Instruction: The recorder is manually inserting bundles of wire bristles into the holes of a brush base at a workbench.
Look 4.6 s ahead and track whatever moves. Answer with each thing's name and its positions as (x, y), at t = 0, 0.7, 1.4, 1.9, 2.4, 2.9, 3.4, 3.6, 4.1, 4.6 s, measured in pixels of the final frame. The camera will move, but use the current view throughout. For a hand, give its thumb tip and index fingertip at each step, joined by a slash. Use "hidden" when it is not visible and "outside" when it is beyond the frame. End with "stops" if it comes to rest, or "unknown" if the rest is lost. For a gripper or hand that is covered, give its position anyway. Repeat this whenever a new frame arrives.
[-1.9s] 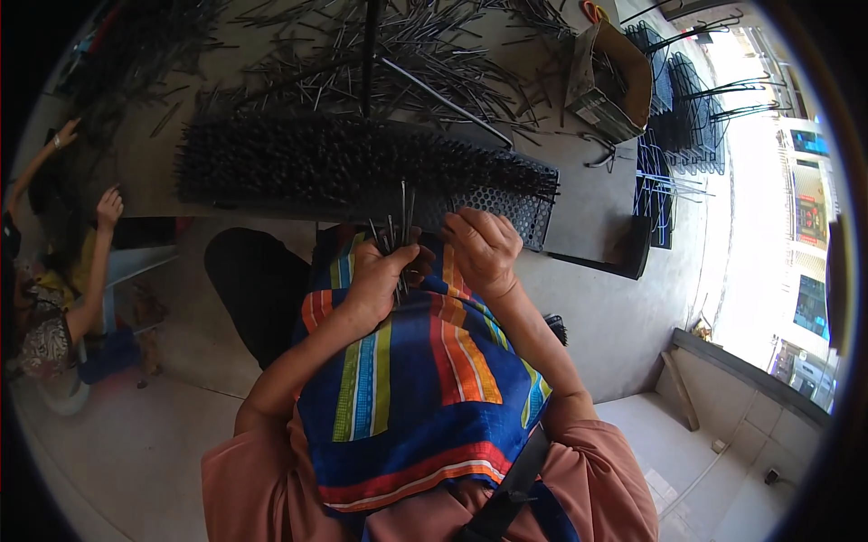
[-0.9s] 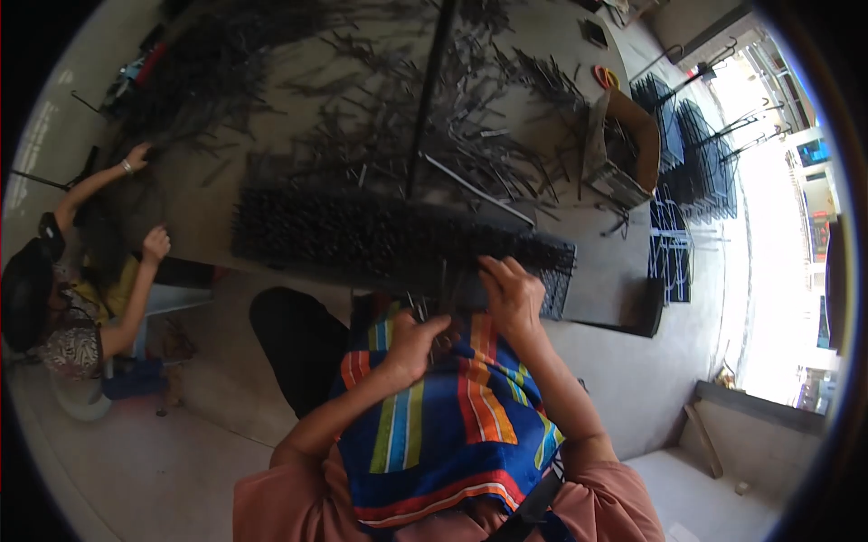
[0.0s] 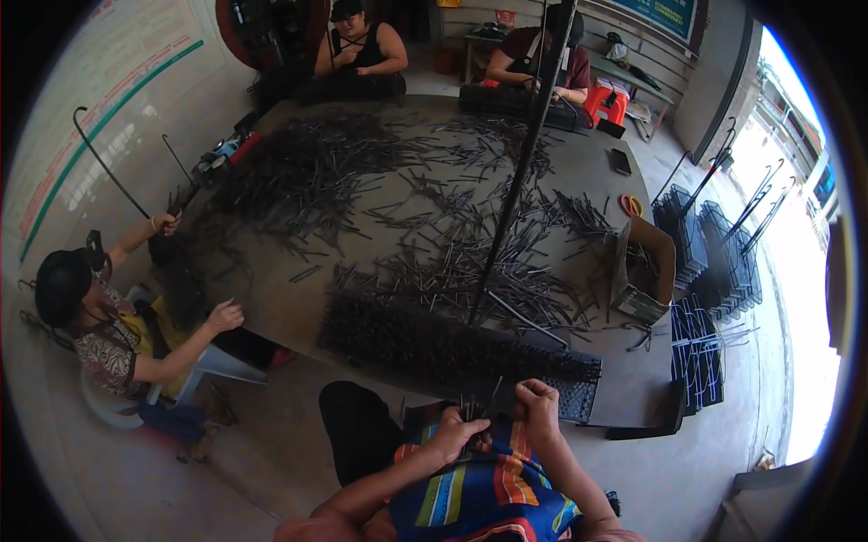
bundle of thin dark wire bristles: (473, 413) (445, 419) (438, 423) (442, 425) (448, 423) (447, 422) (445, 419) (450, 423) stops
left hand: (486, 424)/(489, 421) (464, 423)/(467, 416) (457, 423)/(459, 415) (461, 422)/(463, 413) (466, 419)/(467, 411) (466, 417)/(468, 407) (461, 413)/(464, 406) (467, 421)/(471, 415) (469, 419)/(474, 411) (470, 417)/(473, 408)
right hand: (515, 389)/(513, 391) (517, 385)/(520, 380) (484, 369)/(486, 365) (474, 382)/(475, 372) (492, 367)/(493, 362) (481, 393)/(483, 383) (505, 381)/(503, 379) (503, 373)/(502, 369) (490, 376)/(490, 369) (489, 395)/(492, 388)

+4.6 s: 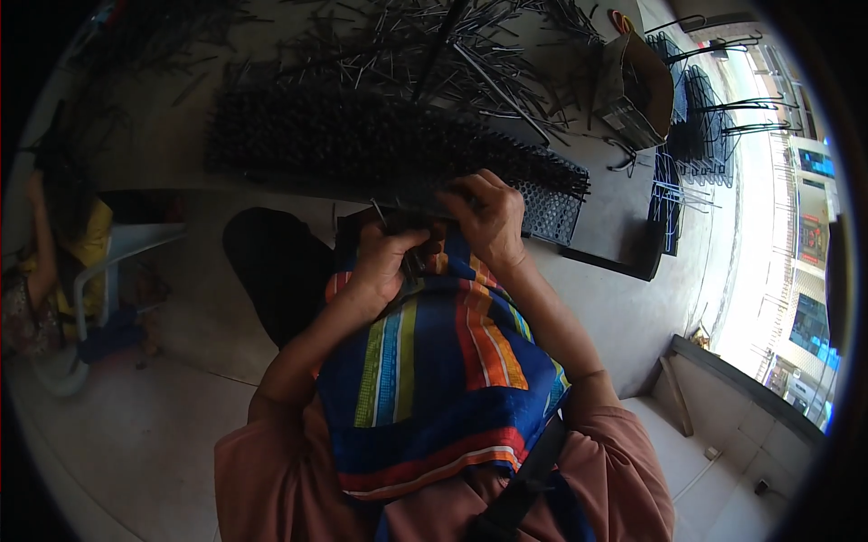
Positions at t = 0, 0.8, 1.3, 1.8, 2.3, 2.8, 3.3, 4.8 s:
bundle of thin dark wire bristles: (400, 240) (409, 240) (413, 237) (418, 236) (424, 234) (426, 243) stops
left hand: (423, 229)/(426, 216) (428, 232)/(434, 218) (433, 227)/(434, 215) (435, 223)/(438, 218) (449, 230)/(453, 221) (444, 241)/(448, 230) (448, 237)/(449, 226) (446, 230)/(449, 222)
right hand: (449, 199)/(452, 190) (470, 181)/(475, 172) (463, 182)/(464, 170) (457, 186)/(458, 176) (465, 212)/(467, 208) (484, 184)/(491, 178) (482, 187)/(486, 176) (496, 190)/(500, 182)

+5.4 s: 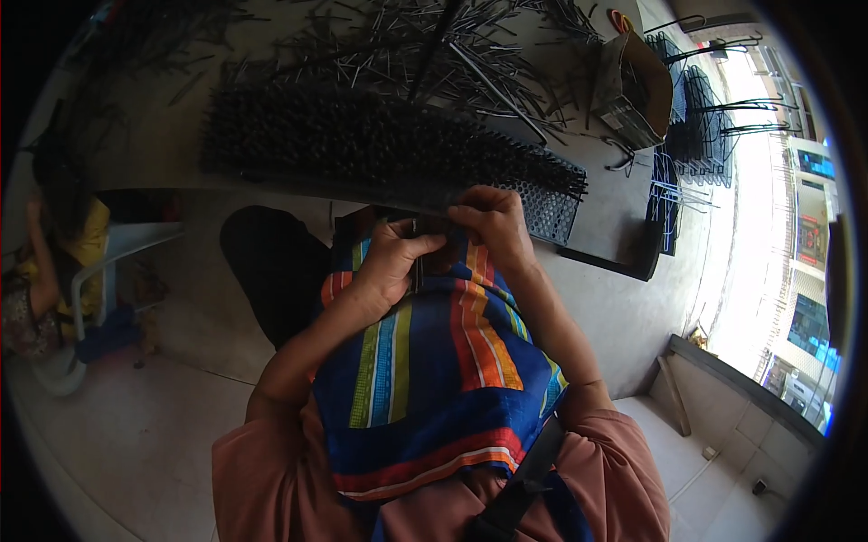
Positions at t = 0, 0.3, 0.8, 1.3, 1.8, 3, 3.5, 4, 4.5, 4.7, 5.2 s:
bundle of thin dark wire bristles: (414, 244) (389, 237) (388, 234) (388, 241) (410, 251) (401, 242) (402, 240) (401, 237) (401, 241) (403, 241) (403, 230)
left hand: (441, 237)/(446, 224) (398, 218)/(402, 210) (378, 216)/(385, 205) (385, 229)/(389, 219) (420, 255)/(425, 247) (427, 234)/(435, 230) (420, 222)/(430, 220) (413, 228)/(421, 225) (413, 232)/(419, 228) (418, 230)/(427, 223) (419, 226)/(430, 224)
right hand: (453, 210)/(453, 208) (446, 174)/(450, 169) (444, 180)/(446, 177) (461, 173)/(464, 169) (431, 170)/(433, 162) (428, 219)/(426, 216) (438, 206)/(439, 204) (456, 174)/(459, 168) (438, 178)/(440, 168) (435, 185)/(442, 177) (467, 189)/(470, 187)

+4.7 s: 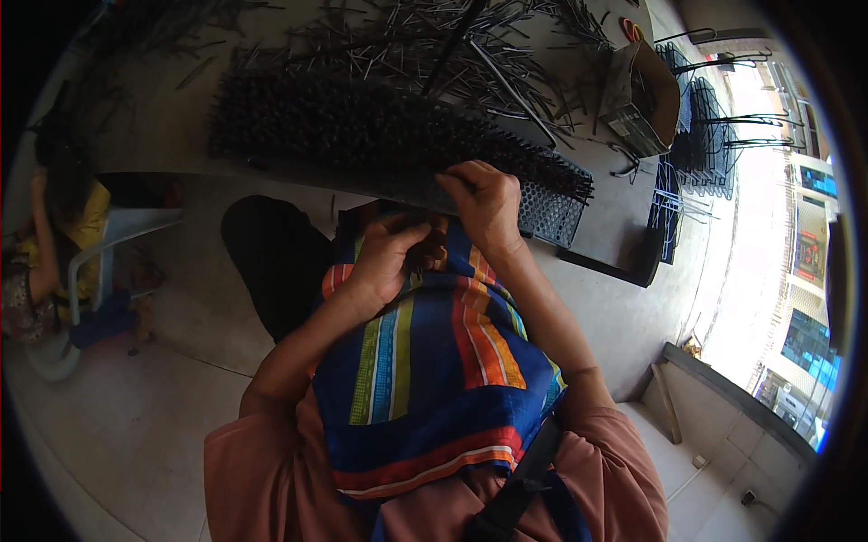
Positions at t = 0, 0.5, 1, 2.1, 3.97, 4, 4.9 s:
bundle of thin dark wire bristles: (410, 236) (410, 225) (411, 232) (430, 228) (417, 223) (416, 223) (425, 219)
left hand: (426, 225)/(435, 219) (426, 221)/(437, 220) (421, 226)/(430, 225) (451, 227)/(461, 234) (428, 218)/(439, 222) (429, 218)/(440, 222) (436, 216)/(445, 218)
right hand: (445, 182)/(452, 174) (477, 187)/(480, 185) (466, 180)/(472, 174) (457, 213)/(459, 213) (488, 186)/(497, 181) stops

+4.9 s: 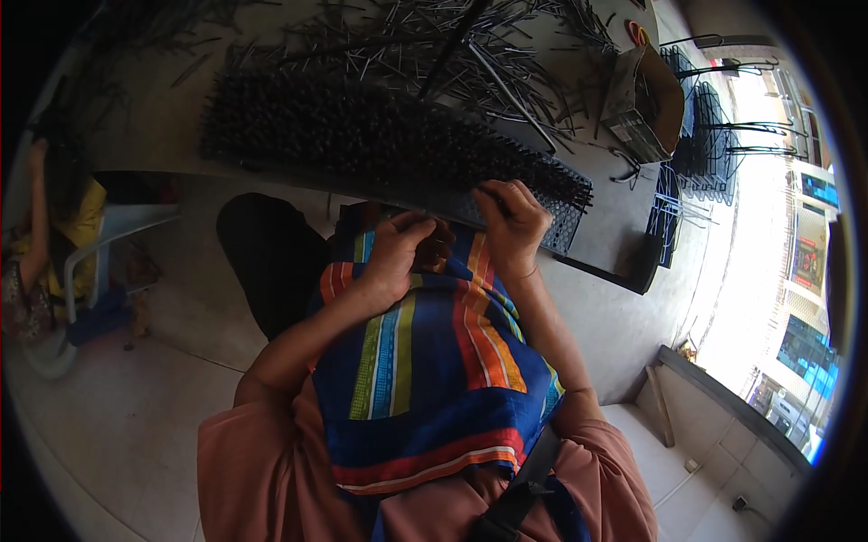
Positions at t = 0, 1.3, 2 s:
black perforated brush base with long rod: (396, 142) (396, 142) (422, 172)
left hand: (431, 221)/(439, 223) (420, 195)/(432, 184) (429, 88)/(482, 41)
right hand: (482, 194)/(488, 188) (490, 206)/(495, 193) (556, 239)/(577, 226)

